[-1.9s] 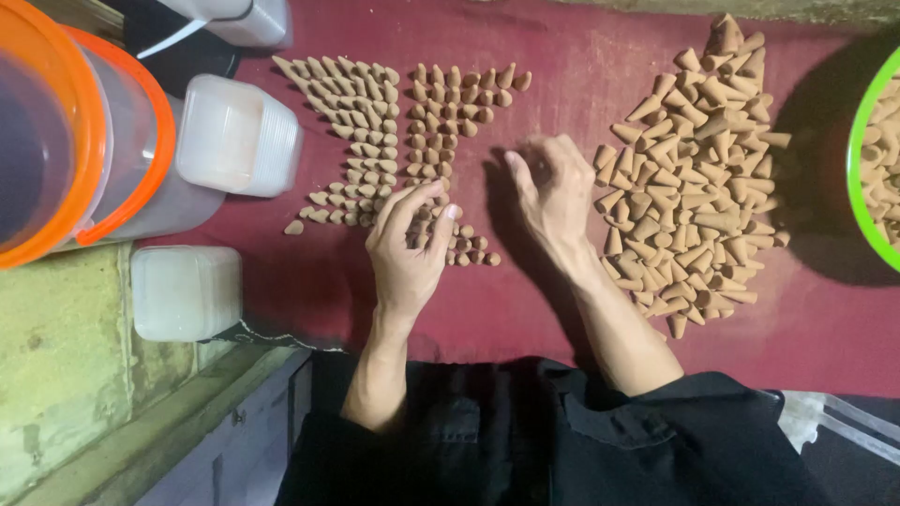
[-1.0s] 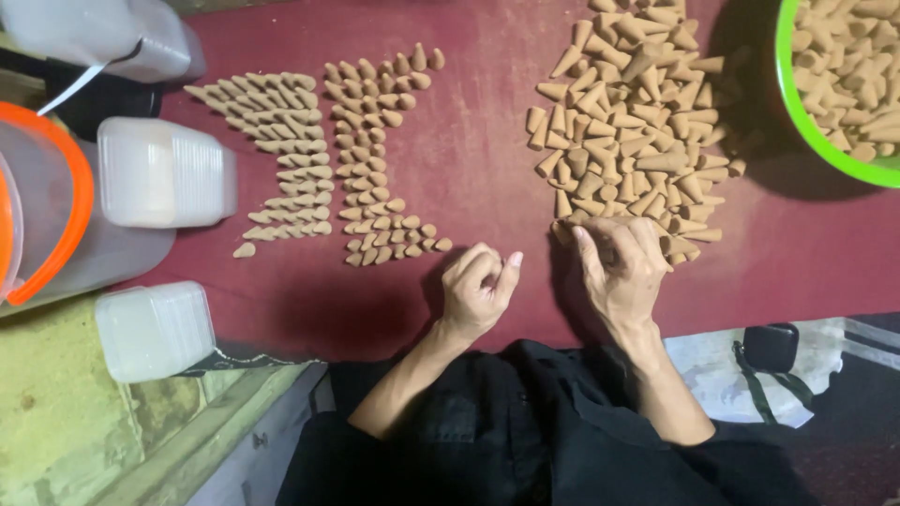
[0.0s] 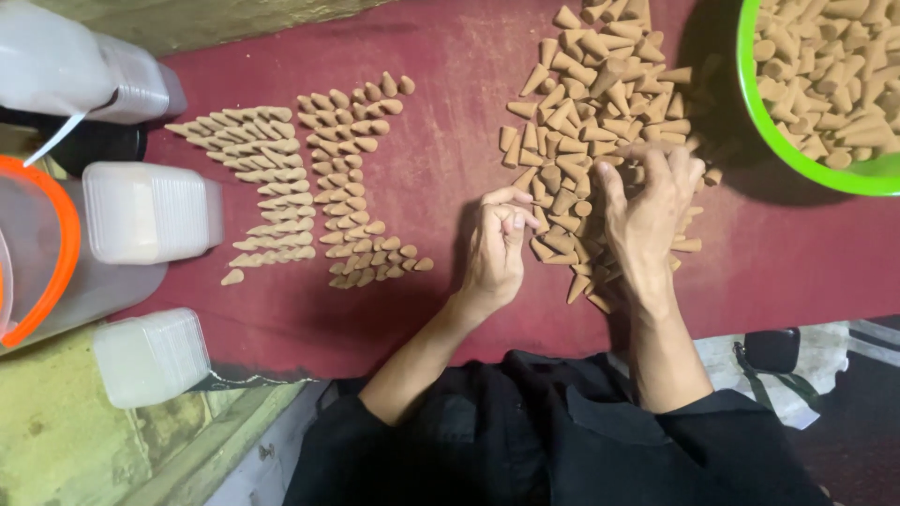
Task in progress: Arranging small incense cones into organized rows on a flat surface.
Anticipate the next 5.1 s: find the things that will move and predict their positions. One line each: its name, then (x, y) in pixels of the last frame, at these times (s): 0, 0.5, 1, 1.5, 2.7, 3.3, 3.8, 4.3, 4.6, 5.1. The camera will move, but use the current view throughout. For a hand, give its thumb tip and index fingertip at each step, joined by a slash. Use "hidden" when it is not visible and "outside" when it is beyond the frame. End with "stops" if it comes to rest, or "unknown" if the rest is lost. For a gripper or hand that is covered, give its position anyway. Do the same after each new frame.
tan incense cone: hidden hidden hidden hidden hidden hidden hidden hidden (593, 272) (414, 247)
left hand: (514, 214)/(512, 236) (526, 211)/(522, 233) (584, 136)/(567, 116) (587, 153)/(581, 131) (639, 256)/(632, 195) (605, 258)/(625, 195) (618, 282)/(619, 239) (599, 261)/(588, 225) (547, 268)/(546, 252) (409, 281)/(390, 252)
right hand: (602, 172)/(619, 159) (615, 193)/(634, 185) (627, 212)/(642, 205) (638, 220)/(669, 204) (689, 234)/(714, 216) (642, 252)/(667, 226) (628, 288)/(620, 276) (611, 292)/(616, 273) (594, 284)/(605, 267) (408, 260)/(405, 240)

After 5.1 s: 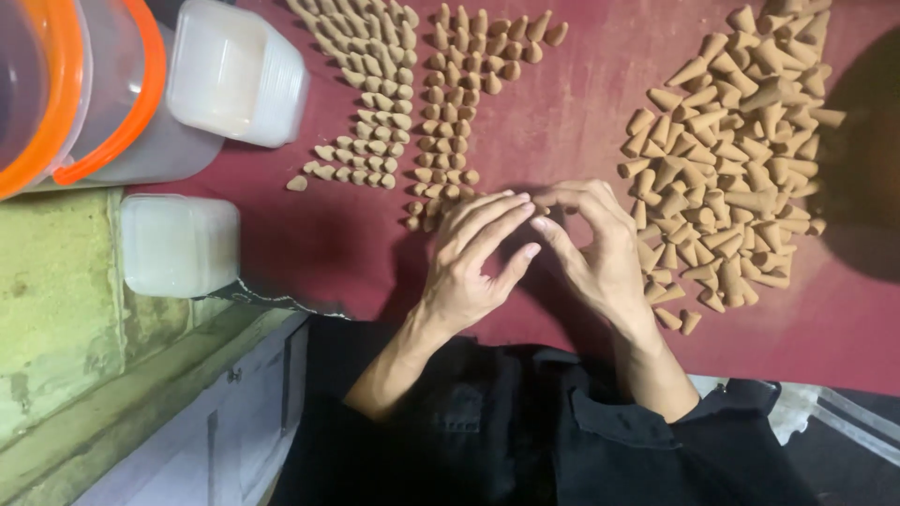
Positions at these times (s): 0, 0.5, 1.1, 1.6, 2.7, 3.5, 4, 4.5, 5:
tan incense cone: (541, 209) (495, 179) stops
left hand: (538, 244)/(534, 206) (433, 209)/(416, 193) (422, 205)/(413, 196) (421, 215)/(412, 203) (402, 214)/(405, 201) (400, 211)/(404, 200) (400, 208)/(405, 197) (406, 221)/(404, 215) (638, 226)/(628, 201)
right hand: (529, 221)/(534, 199) (491, 187)/(495, 174) (488, 188)/(486, 175) (491, 186)/(487, 172) (486, 183)/(482, 169) (486, 188)/(486, 169) (486, 187)/(484, 169) (529, 190)/(525, 167) (698, 240)/(712, 224)

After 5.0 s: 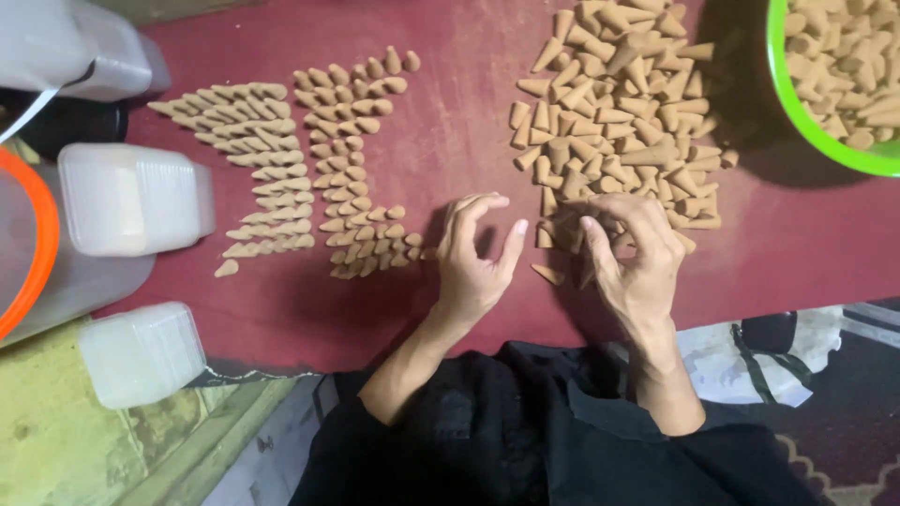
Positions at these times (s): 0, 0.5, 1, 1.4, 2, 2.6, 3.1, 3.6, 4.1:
tan incense cone: hidden hidden hidden hidden (589, 267) (414, 209) (371, 197) stops
left hand: (522, 220)/(502, 202) (582, 200)/(573, 184) (579, 198)/(572, 183) (600, 276)/(581, 255) (585, 274)/(581, 267) (391, 245)/(369, 234) (296, 263)/(287, 262) stops
right hand: (585, 216)/(591, 198) (629, 212)/(646, 193) (625, 194)/(635, 180) (619, 256)/(628, 243) (591, 275)/(588, 267) (411, 222)/(403, 202) (366, 202)/(360, 194) stops

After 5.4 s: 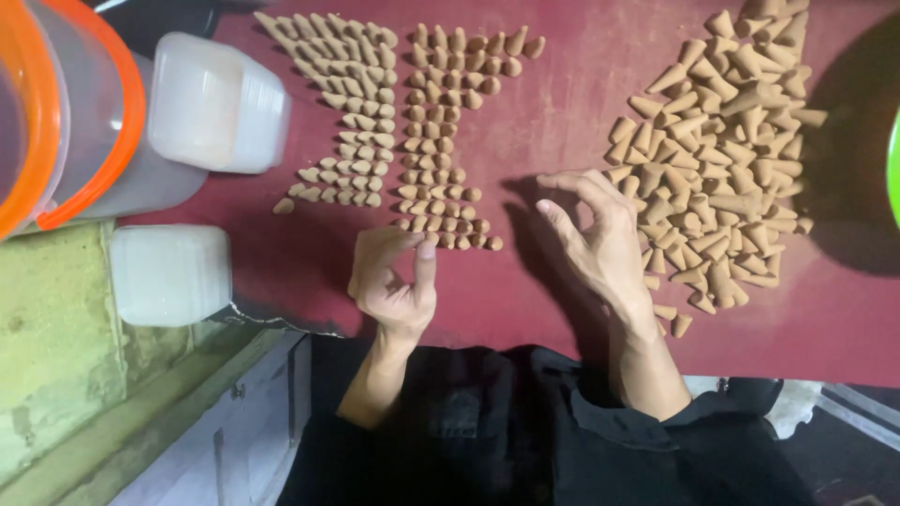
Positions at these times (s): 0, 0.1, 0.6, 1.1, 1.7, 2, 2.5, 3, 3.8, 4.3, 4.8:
tan incense cone: hidden hidden hidden hidden hidden hidden hidden (726, 267) (678, 276) (645, 269) (550, 244)
left hand: (431, 236)/(419, 238) (481, 230)/(472, 231) (660, 236)/(658, 216) (683, 227)/(685, 206) (708, 217)/(705, 194) (705, 204)/(707, 177) (683, 218)/(680, 172) (678, 229)/(682, 197) (616, 292)/(618, 254) (602, 290)/(606, 282) (545, 283)/(559, 255)
right hand: (537, 203)/(537, 181) (571, 216)/(575, 191) (701, 250)/(715, 236) (755, 251)/(781, 241) (753, 252)/(762, 246) (729, 257)/(746, 251) (678, 252)/(693, 248) (713, 265)/(743, 250) (673, 276)/(694, 267) (637, 279)/(658, 264) (547, 255)/(555, 234)

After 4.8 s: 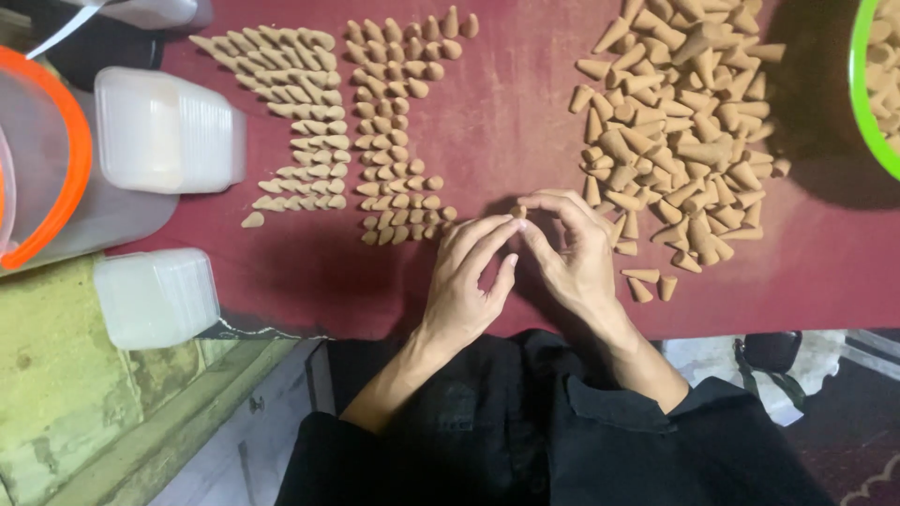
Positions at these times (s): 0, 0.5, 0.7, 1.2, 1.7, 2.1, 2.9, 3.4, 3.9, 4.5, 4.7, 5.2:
tan incense cone: (519, 212) (452, 194) hidden hidden hidden (446, 197) stops
tan incense cone: hidden hidden hidden hidden hidden hidden hidden (497, 199) (464, 209) stops
left hand: (515, 252)/(523, 220) (462, 232)/(444, 192) (460, 228)/(436, 189) (465, 228)/(442, 194) (523, 218)/(510, 187) (584, 177)/(590, 163) (586, 184)/(587, 176) (502, 222)/(486, 191) (468, 225)/(448, 196) (455, 208)/(453, 196) (460, 210)/(458, 200) (573, 220)/(577, 204)
right hand: (516, 223)/(521, 201) (447, 199)/(445, 181) (443, 199)/(443, 188) (448, 200)/(445, 186) (528, 190)/(531, 170) (600, 186)/(605, 165) (589, 191)/(593, 175) (489, 208)/(493, 191) (463, 214)/(463, 201) (465, 218)/(464, 201) (471, 219)/(469, 199) (595, 216)/(602, 202)

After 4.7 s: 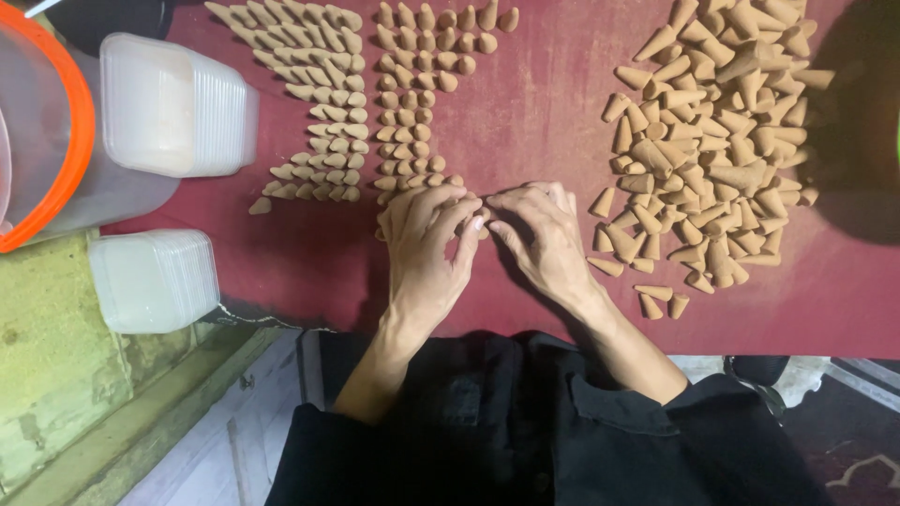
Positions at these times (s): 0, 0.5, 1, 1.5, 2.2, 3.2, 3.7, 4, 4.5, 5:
tan incense cone: hidden hidden (637, 243) (624, 251) hidden (492, 232) (493, 229) (493, 228) (494, 225) hidden
left hand: (480, 217)/(479, 206) (596, 236)/(602, 221) (620, 247)/(630, 215) (625, 246)/(626, 221) (540, 268)/(540, 241) (507, 261)/(501, 239) (507, 261)/(501, 236) (507, 261)/(501, 236) (506, 262)/(501, 229) (555, 279)/(548, 263)
right hand: (489, 225)/(489, 204) (616, 232)/(626, 219) (633, 252)/(649, 244) (613, 262)/(633, 247) (523, 243)/(527, 227) (491, 244)/(496, 228) (494, 239)/(498, 225) (494, 240)/(498, 224) (495, 245)/(502, 220) (543, 239)/(551, 226)

